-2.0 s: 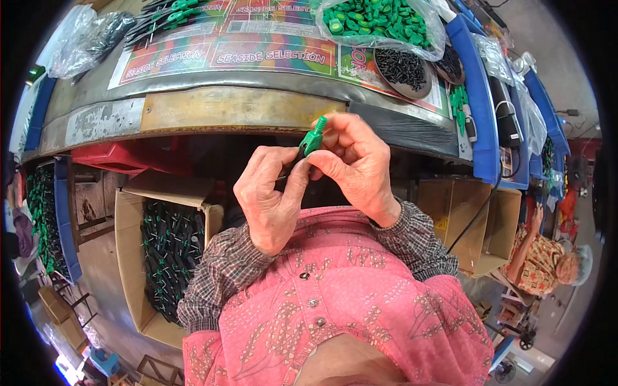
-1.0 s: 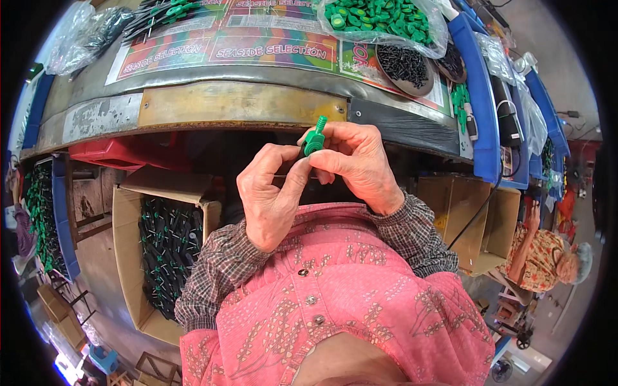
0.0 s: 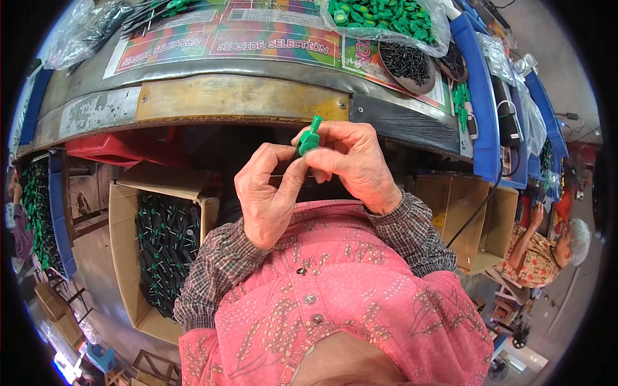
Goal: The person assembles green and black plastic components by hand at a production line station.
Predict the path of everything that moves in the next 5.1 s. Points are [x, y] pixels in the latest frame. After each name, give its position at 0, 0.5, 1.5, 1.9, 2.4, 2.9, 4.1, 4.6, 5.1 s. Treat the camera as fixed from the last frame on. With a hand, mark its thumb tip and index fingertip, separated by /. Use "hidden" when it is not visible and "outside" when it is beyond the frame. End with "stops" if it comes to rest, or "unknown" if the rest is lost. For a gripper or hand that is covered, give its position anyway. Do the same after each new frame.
black compass with green cap: [307, 149] [303, 152] [235, 74] outside outside hidden hidden hidden hidden
left hand: [304, 162]/[298, 156] [302, 160]/[302, 159] [225, 91]/[219, 66] [151, 12]/[149, 0] outside [147, 34]/[151, 17] [162, 311]/[160, 311] [172, 311]/[170, 316] [177, 304]/[173, 310]
right hand: [308, 151]/[299, 145] [309, 142]/[301, 128] [316, 112]/[314, 107] [309, 120]/[310, 112] [307, 123]/[309, 114] [312, 123]/[311, 116] [332, 91]/[327, 82] [331, 90]/[326, 81] unknown

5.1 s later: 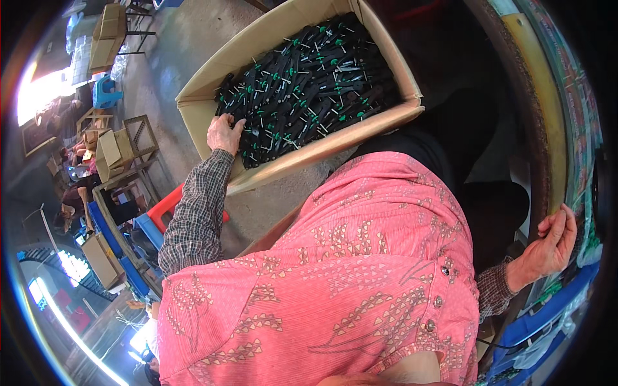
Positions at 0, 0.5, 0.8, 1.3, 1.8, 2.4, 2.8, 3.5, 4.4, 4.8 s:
black plastic compass body: hidden hidden [276, 58] [512, 162] [531, 217] [529, 222] [530, 229] [527, 230] [520, 234] [517, 242]
left hand: [242, 123]/[230, 122] [232, 104]/[222, 106] [279, 58]/[281, 57] [527, 146]/[530, 141] [546, 213]/[548, 202] [540, 213]/[546, 203] [542, 226]/[542, 216] [541, 227]/[539, 218] [534, 232]/[531, 224] [530, 241]/[532, 234]

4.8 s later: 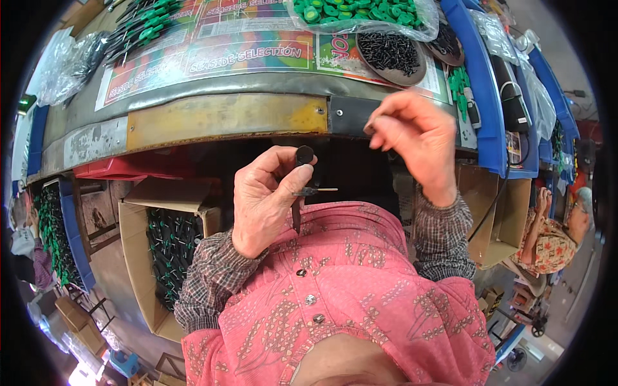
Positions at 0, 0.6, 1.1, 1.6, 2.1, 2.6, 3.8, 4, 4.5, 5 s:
black plastic compass body: [300, 190] [295, 202] [289, 202] [290, 198] [282, 201] [276, 192] [283, 193] [281, 194] [285, 205] [283, 203]
small black piece with thin pin: [367, 129] [302, 159] [295, 165] [293, 161] [292, 157] [283, 149] [284, 148] [283, 151] [287, 156] [292, 162]
left hand: [308, 169]/[310, 158] [303, 185]/[305, 173] [299, 185]/[302, 178] [295, 177]/[301, 177] [288, 173]/[295, 175] [275, 167]/[287, 166] [272, 171]/[283, 159] [276, 173]/[284, 163] [286, 183]/[292, 180] [286, 180]/[290, 181]
right hand: [378, 120]/[379, 114] [305, 161]/[309, 158] [297, 165]/[304, 157] [295, 166]/[301, 159] [296, 167]/[300, 161] [286, 203]/[285, 186] [287, 184]/[291, 186] [286, 187]/[290, 189] [290, 165]/[284, 166] [292, 171]/[291, 167]

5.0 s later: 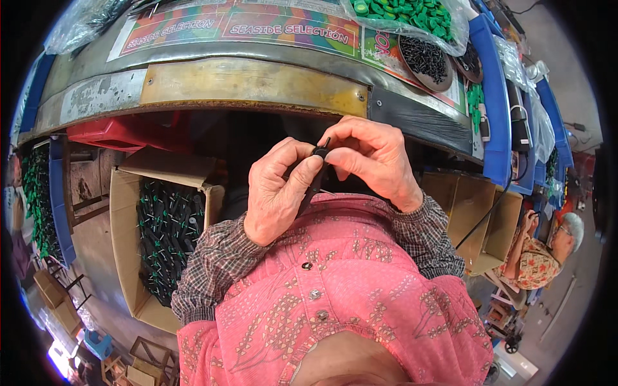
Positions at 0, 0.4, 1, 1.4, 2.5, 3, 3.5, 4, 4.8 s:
black plastic compass body: [312, 184] [311, 182] [309, 168] [302, 163] [303, 168] [299, 168] [313, 183] [315, 190] [319, 194]
green plastic cap with ribbed stem: hidden hidden hidden hidden hidden [358, 52] [348, 131] [345, 141] [345, 165]
small black piece with thin pin: [327, 143] [325, 149] [326, 127] [316, 121] [319, 127] [312, 126] [330, 142] hidden hidden
left hand: [318, 161]/[319, 163] [318, 171]/[317, 169] [315, 152]/[316, 151] [306, 146]/[306, 143] [308, 154]/[309, 149] [304, 152]/[305, 151] [319, 166]/[323, 162] [324, 175]/[327, 170] [330, 184]/[331, 178]
right hand: [329, 151]/[326, 148] [328, 156]/[328, 152] [382, 38]/[383, 33] [355, 9]/[372, 5] [361, 10]/[361, 5] [370, 45]/[361, 40] [361, 121]/[348, 111] [360, 127]/[343, 122] [356, 152]/[344, 148]

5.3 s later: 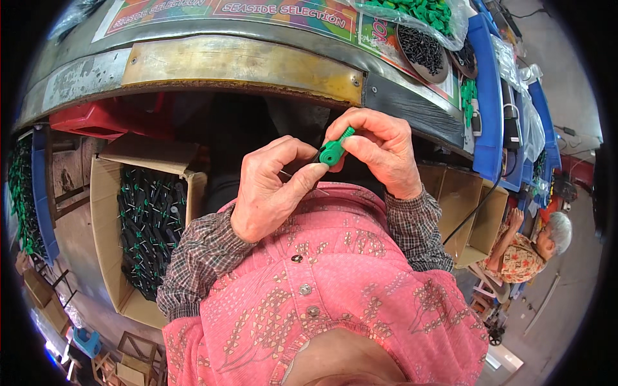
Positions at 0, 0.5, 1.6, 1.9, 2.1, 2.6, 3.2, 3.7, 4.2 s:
black plastic compass body: [307, 179] [304, 189] [304, 161] [306, 157] [309, 156] [309, 159] stops
green plastic cap with ribbed stem: [333, 152] [323, 152] [321, 123] stops
left hand: [322, 169]/[321, 164] [315, 170]/[315, 169] [314, 143]/[312, 140] [314, 137]/[313, 136] [317, 139]/[315, 136] stops
right hand: [344, 140]/[333, 138] [329, 132]/[322, 136] [418, 89]/[422, 79] [430, 85]/[444, 73] [425, 85]/[440, 74] [428, 87]/[432, 83] [434, 87]/[433, 78] [373, 122]/[382, 114] [323, 144]/[336, 133]

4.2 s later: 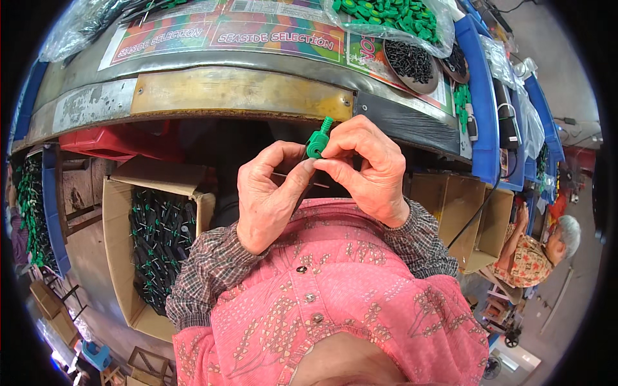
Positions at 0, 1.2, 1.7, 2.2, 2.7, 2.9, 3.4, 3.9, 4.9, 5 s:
black plastic compass body: [305, 180] [302, 169] [296, 156] [248, 99] outside outside outside hidden hidden hidden
green plastic cap with ribbed stem: [318, 142] [319, 140] [325, 133] [274, 78] outside outside outside hidden hidden hidden
left hand: [311, 162]/[313, 157] [309, 163]/[310, 156] [305, 163]/[297, 138] [244, 108]/[245, 77] outside outside outside [142, 3]/outside [134, 295]/[131, 292] [138, 297]/[135, 295]
right hand: [318, 163]/[329, 153] [311, 153]/[311, 146] [312, 144]/[318, 136] [311, 110]/[314, 101] [305, 110]/[310, 101] [303, 114]/[308, 104] [301, 117]/[306, 106] [304, 121]/[309, 114] [320, 86]/[317, 78] [320, 84]/[317, 77]

